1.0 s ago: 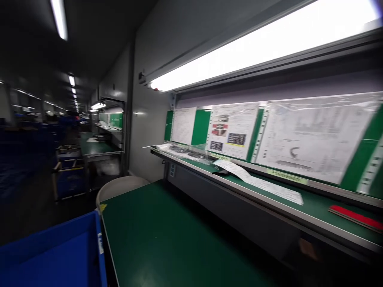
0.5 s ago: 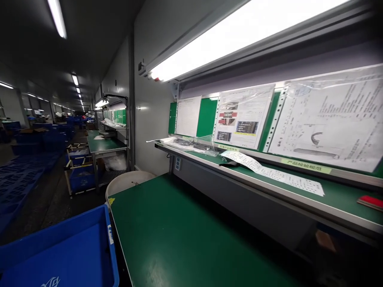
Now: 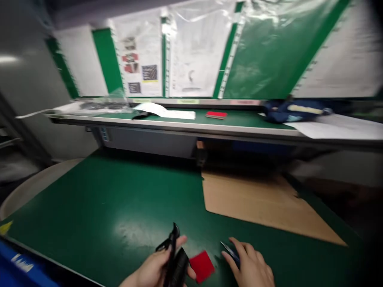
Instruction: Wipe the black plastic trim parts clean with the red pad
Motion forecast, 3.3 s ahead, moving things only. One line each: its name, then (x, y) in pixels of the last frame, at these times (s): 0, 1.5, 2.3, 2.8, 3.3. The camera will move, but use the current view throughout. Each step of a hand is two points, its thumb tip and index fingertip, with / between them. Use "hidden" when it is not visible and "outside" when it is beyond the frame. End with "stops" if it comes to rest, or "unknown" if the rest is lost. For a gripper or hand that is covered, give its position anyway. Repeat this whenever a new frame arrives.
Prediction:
blue utility knife: (231, 254) (254, 263) (252, 266) (251, 267) (250, 270)
pair of curved black trim parts: (178, 269) outside outside outside outside
left hand: (173, 242)/(186, 240) (212, 278)/outside (202, 263)/(206, 257) (202, 264)/(206, 263) (201, 270)/(195, 255)
right hand: (226, 252)/(228, 241) (207, 282)/(218, 282) (221, 280)/(211, 274) (205, 285)/(214, 277) (204, 282)/(214, 284)

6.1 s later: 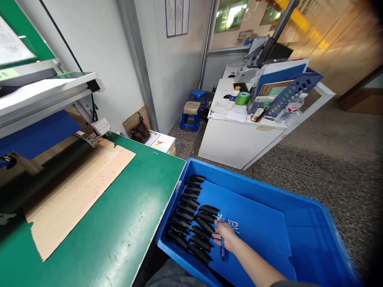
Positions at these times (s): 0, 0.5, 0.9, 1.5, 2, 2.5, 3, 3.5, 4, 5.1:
blue utility knife: (223, 246) (224, 256) (191, 196) outside outside hidden hidden hidden hidden outside
right hand: (211, 218)/(212, 220) (212, 225)/(213, 230) (183, 198)/(186, 189) unknown

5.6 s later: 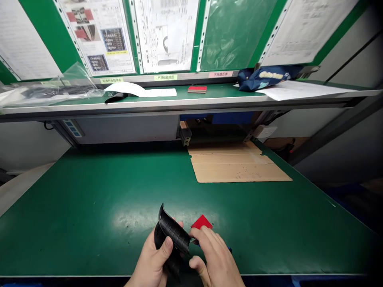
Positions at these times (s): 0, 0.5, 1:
blue utility knife: (194, 240) (213, 222) hidden
curved black trim part: (166, 254) (159, 248) (163, 232)
curved black trim part: (174, 230) (161, 221) (165, 209)
left hand: (170, 232)/(174, 221) (159, 226)/(160, 215) (164, 213)/(162, 202)
right hand: (190, 264)/(189, 234) (177, 238)/(185, 235) (180, 225)/(185, 234)

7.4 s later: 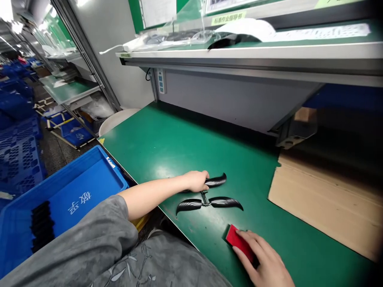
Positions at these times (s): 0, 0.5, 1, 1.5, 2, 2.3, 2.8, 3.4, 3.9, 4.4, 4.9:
red pad with grey back: (239, 243) (275, 240) (303, 257) (307, 261) (298, 271) (292, 271) (310, 277) (319, 259) outside outside outside
black trim parts on a sprue: (206, 197) (206, 208) (241, 238) (246, 235) (244, 235) (243, 234) (260, 241) (258, 241) (259, 247) (266, 254) (270, 255)
left hand: (212, 186)/(211, 180) (227, 203)/(240, 215) (264, 235)/(261, 262) (260, 235)/(261, 252) (261, 239)/(260, 252) (261, 239)/(255, 252) (288, 241)/(269, 245) (288, 245)/(280, 255) (290, 254)/(293, 257) (297, 259)/(292, 260) (299, 263)/(305, 272)
right hand: (237, 248)/(239, 233) (304, 244)/(270, 220) (317, 278)/(303, 247) outside/(293, 255) outside/(293, 258) outside/(289, 255) (305, 280)/(284, 259) (313, 262)/(298, 240) outside/(355, 280) outside outside/(361, 272)

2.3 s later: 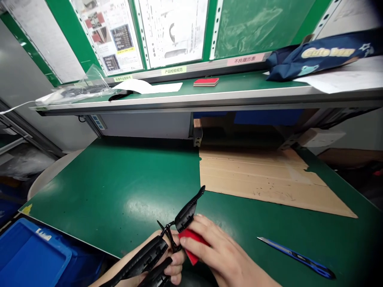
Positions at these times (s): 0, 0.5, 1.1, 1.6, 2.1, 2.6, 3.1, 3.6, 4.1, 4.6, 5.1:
red pad with grey back: (191, 245) (198, 241) (203, 223) (224, 231) (219, 244) (220, 228) (227, 229) (229, 225) (219, 226) (216, 223) (229, 217)
black trim parts on a sprue: (168, 235) (175, 234) (174, 235) (177, 240) (178, 243) (179, 242) (177, 236) (178, 236) stops
left hand: (178, 232)/(178, 246) (185, 223)/(185, 233) (187, 225)/(190, 236) (189, 232)/(199, 232) (191, 233)/(194, 236) (193, 235)/(199, 239) (190, 229)/(198, 233) (190, 225)/(198, 238) (194, 232)/(196, 240) (194, 230)/(195, 237) (194, 231)/(205, 230)
right hand: (208, 244)/(187, 233) (194, 246)/(187, 239) (203, 228)/(193, 217) (218, 233)/(209, 227) (213, 245)/(204, 246) (217, 232)/(209, 220) (230, 223)/(215, 222) (243, 224)/(221, 205) (219, 235)/(221, 233) (216, 228)/(213, 227) (236, 225)/(237, 225)

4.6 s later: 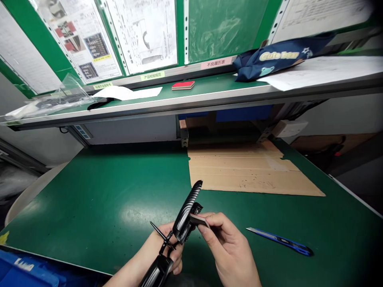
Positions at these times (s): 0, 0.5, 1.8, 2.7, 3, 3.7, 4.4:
red pad with grey back: (200, 221) (211, 213) (194, 227) (190, 236) (202, 222) (204, 224) (206, 227)
black trim parts on a sprue: (169, 243) (168, 241) (170, 242) (163, 243) (156, 237) (181, 233) (185, 232)
left hand: (182, 231)/(184, 237) (181, 232)/(192, 229) (176, 225)/(183, 232) (166, 228)/(178, 232) (166, 219)/(181, 215) (185, 232)/(184, 217) (174, 211)/(167, 221)
right hand: (201, 225)/(198, 225) (218, 219)/(220, 220) (206, 237)/(194, 232) (201, 243)/(191, 248) (210, 235)/(201, 228) (200, 233)/(192, 230) (207, 208)/(204, 204)

